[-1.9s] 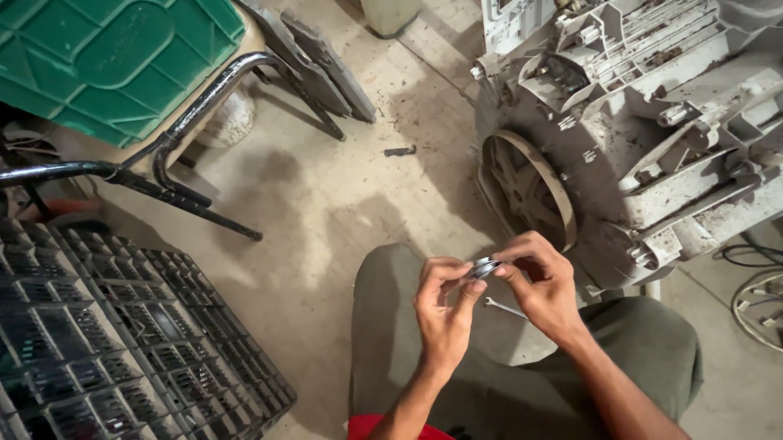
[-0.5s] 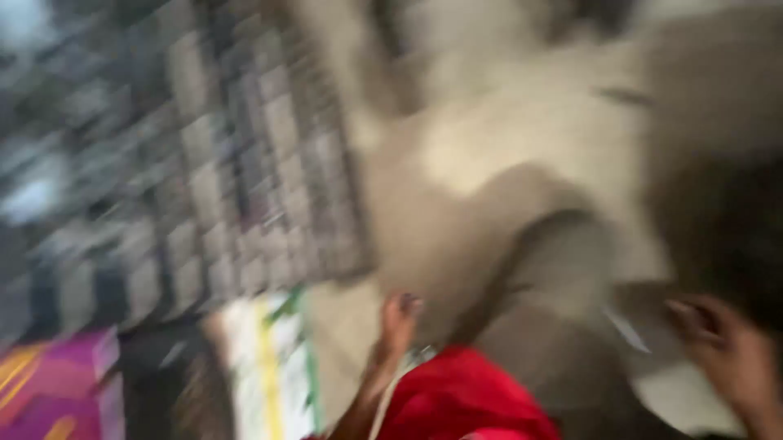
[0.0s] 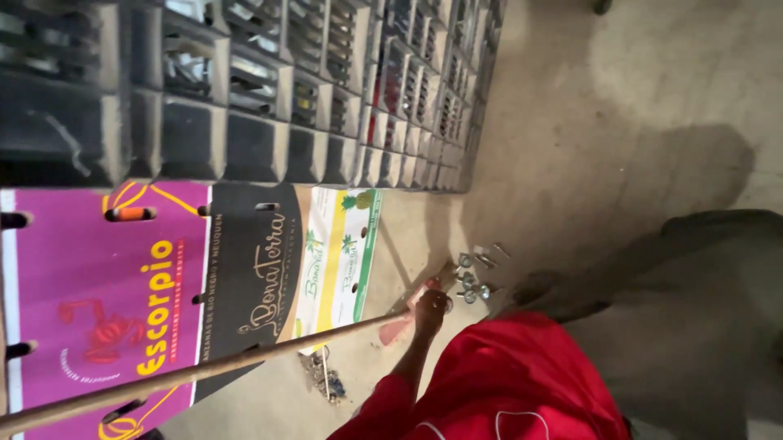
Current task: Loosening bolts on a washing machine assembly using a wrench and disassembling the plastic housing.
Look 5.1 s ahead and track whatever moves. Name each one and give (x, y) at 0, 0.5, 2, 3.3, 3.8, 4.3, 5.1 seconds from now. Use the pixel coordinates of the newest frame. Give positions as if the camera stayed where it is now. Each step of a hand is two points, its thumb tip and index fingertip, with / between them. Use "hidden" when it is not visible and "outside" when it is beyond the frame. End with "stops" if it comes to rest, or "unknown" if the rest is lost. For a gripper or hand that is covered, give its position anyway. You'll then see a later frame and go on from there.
small stack of metal washers: (445, 303) (464, 309) hidden hidden hidden hidden hidden
left hand: (447, 298)/(448, 296) (443, 317)/(441, 301) (539, 222)/(548, 205) outside outside outside unknown

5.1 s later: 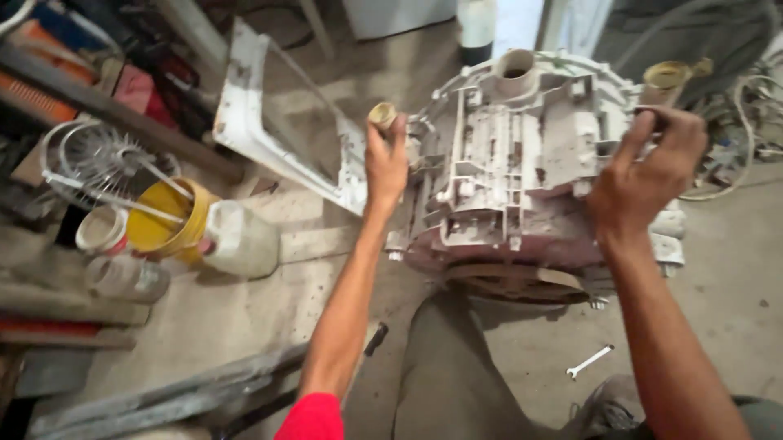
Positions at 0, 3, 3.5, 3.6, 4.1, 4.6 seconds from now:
white plastic washing machine tub assembly: (532, 183) (515, 220) (515, 221) (510, 218) (529, 199) (507, 201)
left hand: (403, 126)/(390, 115) (427, 336)/(419, 325) (435, 333)/(430, 323) (432, 331)/(427, 321) (407, 247)/(392, 231) (429, 280)/(406, 258)

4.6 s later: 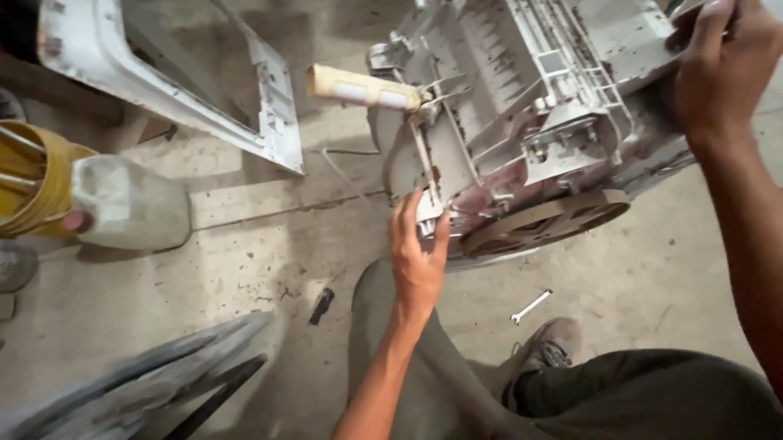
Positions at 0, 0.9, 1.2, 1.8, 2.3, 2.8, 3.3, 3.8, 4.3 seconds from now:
white plastic washing machine tub assembly: (526, 122) (532, 94) (539, 96) (544, 102) (541, 108) (546, 108) (554, 107) (555, 99) (555, 99)
left hand: (449, 220)/(419, 193) (444, 221)/(416, 193) (446, 225)/(418, 197) (445, 226)/(418, 198) (442, 227)/(415, 199) (444, 225)/(418, 198) (444, 227)/(419, 199) (430, 237)/(406, 206) (384, 114)/(363, 113)
right hand: (721, 0)/(688, 22) (723, 17)/(701, 35) (662, 122)/(684, 112) (578, 169)/(607, 174) (578, 163)/(600, 173) (554, 169)/(575, 163) (555, 156)/(578, 160) (559, 168)/(584, 178) (582, 203)/(593, 191)

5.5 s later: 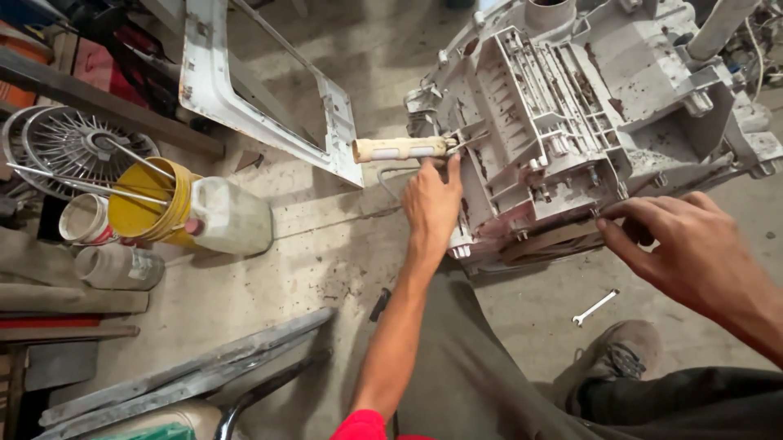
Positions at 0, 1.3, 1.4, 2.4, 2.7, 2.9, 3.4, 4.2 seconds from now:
left hand: (458, 160)/(441, 171) (447, 161)/(461, 173) (444, 159)/(460, 172) (425, 159)/(448, 153) (377, 190)/(388, 173) (410, 270)/(392, 277) (431, 169)/(425, 173) unknown
right hand: (608, 237)/(612, 220) (601, 246)/(597, 229) (602, 249)/(600, 235) (600, 259)/(595, 246) (599, 258)/(597, 247) (595, 258)/(593, 246) (613, 242)/(614, 228) (738, 61)/(740, 58)

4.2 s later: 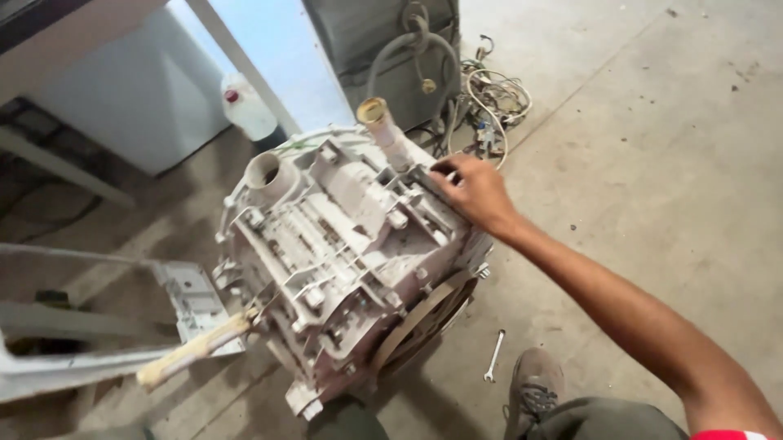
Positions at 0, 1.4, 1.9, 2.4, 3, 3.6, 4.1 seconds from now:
right hand: (432, 177)/(435, 170) (409, 173)/(421, 190) (420, 186)/(422, 191) (419, 178)/(424, 192) (411, 188)/(421, 200) (410, 189)/(428, 203) (414, 189)/(423, 197)

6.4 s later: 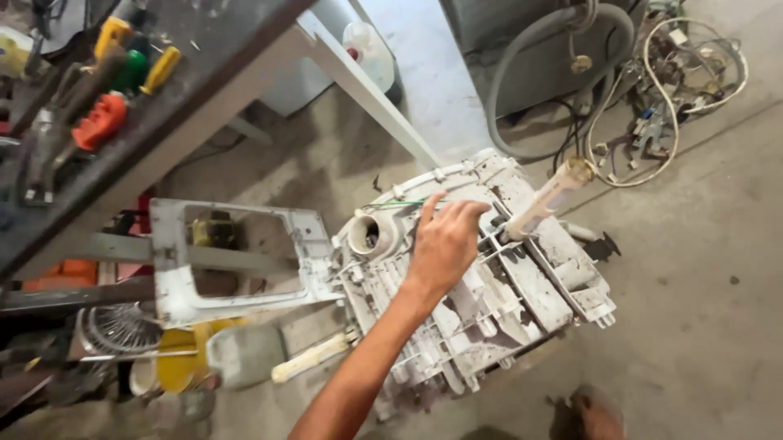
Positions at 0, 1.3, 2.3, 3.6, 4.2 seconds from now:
left hand: (472, 217)/(487, 199) (507, 203)/(518, 191) (500, 195)/(513, 173) (509, 174)/(520, 165) (497, 208)/(513, 178)
right hand: (572, 400)/(579, 407) (531, 201)/(535, 219) (538, 195)/(542, 208) stops

